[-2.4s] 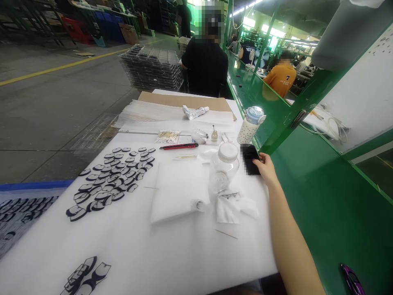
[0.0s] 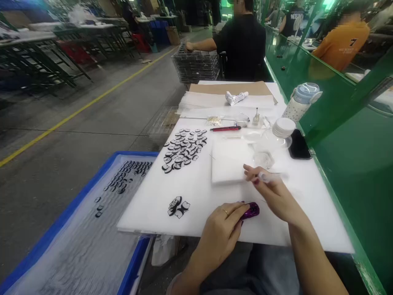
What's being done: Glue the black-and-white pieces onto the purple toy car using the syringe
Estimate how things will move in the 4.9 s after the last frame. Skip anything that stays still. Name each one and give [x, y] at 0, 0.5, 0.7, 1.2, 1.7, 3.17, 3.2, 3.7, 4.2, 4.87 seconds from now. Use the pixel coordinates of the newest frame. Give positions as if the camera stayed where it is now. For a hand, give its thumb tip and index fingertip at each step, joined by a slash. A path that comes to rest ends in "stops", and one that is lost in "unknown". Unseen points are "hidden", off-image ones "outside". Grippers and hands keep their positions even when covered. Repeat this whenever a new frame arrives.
purple toy car: [248, 211] [255, 222] [258, 220] [257, 218] [258, 219] [260, 220] [260, 220] [258, 223] [251, 212] [253, 213]
clear plastic syringe: [264, 176] [332, 256] [313, 222] [304, 218] [307, 222] [318, 253] [318, 253] [256, 169] stops
white wiping cloth: [279, 185] [279, 185] [279, 185] [279, 185] [279, 185] [279, 185] [279, 185] [275, 183] [270, 181] [299, 193]
left hand: [239, 222]/[252, 207] [257, 241]/[262, 216] [261, 236]/[262, 212] [260, 236]/[262, 211] [260, 237]/[262, 212] [268, 239]/[262, 211] [268, 239]/[262, 211] [264, 243]/[262, 217] [254, 225]/[255, 202] [252, 225]/[255, 203]
right hand: [250, 181]/[245, 186] [310, 249]/[301, 266] [360, 226]/[312, 242] [344, 217]/[301, 234] [337, 225]/[301, 236] [356, 267]/[301, 259] [347, 260]/[301, 261] [267, 163]/[243, 164] [263, 176]/[269, 182] [310, 183]/[313, 200]

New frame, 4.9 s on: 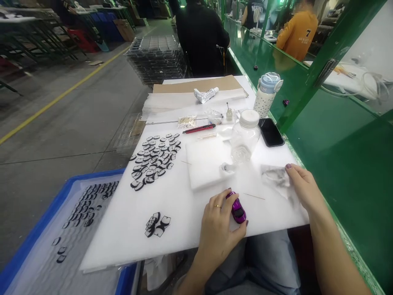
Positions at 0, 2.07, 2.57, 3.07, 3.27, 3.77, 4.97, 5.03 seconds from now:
white wiping cloth: [278, 178] hidden hidden hidden [244, 203] [232, 216] [228, 224] [232, 230]
small black-and-white piece: hidden hidden [186, 217] [218, 221] [219, 221] [221, 222] [220, 224] [224, 221]
left hand: [239, 219]/[238, 197] [168, 217]/[172, 211] [188, 221]/[186, 210] [213, 221]/[222, 212] [213, 220]/[221, 214] [219, 223]/[222, 215] [223, 222]/[227, 216] [223, 222]/[228, 216]

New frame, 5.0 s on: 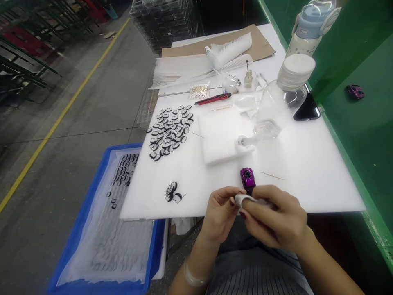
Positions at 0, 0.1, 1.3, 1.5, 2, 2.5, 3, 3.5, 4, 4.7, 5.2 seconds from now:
purple toy car: [248, 181] [248, 181] [249, 182] [249, 183] [250, 185] [250, 183] outside hidden hidden hidden hidden
purple toy car: [355, 92] [355, 92] [355, 92] [355, 92] [355, 92] [355, 92] [355, 92] outside [249, 186] [260, 190] [261, 188]
clear plastic syringe: [247, 141] [247, 141] [247, 141] [247, 141] [247, 141] [247, 141] [247, 141] [247, 141] [247, 141] [347, 185] [315, 174]
white wiping cloth: [243, 201] [248, 206] [265, 189] [263, 189] [276, 185] [329, 172] stops
small black-and-white piece: [235, 200] [240, 198] [249, 181] [249, 183] [251, 184] [250, 182] hidden hidden hidden hidden hidden
left hand: [239, 200]/[243, 193] [239, 200]/[244, 194] [245, 188]/[248, 177] [250, 197]/[252, 172] [251, 196]/[251, 173] [230, 184]/[233, 171] [242, 186]/[246, 179] [243, 186]/[244, 176] [235, 202]/[248, 189] [262, 200]/[263, 180] [262, 198]/[263, 179]
right hand: [251, 209]/[244, 205] [255, 215]/[248, 211] [259, 186]/[259, 189] [265, 191]/[261, 189] [281, 187]/[277, 184] [244, 185]/[247, 167] outside [378, 129]/outside [248, 159]/[244, 133] [337, 186]/[308, 196] [377, 169]/[309, 196]

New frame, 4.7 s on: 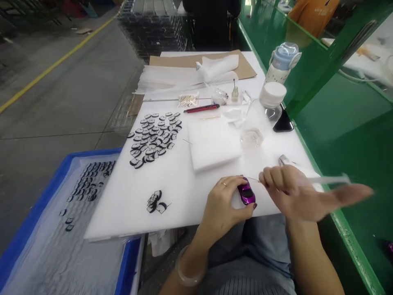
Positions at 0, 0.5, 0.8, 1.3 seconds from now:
clear plastic syringe: [310, 180] [290, 175] [289, 176] [294, 188]
right hand: [304, 181]/[286, 193] [329, 168]/[286, 194] [325, 169]/[284, 194] [334, 183]/[286, 200]

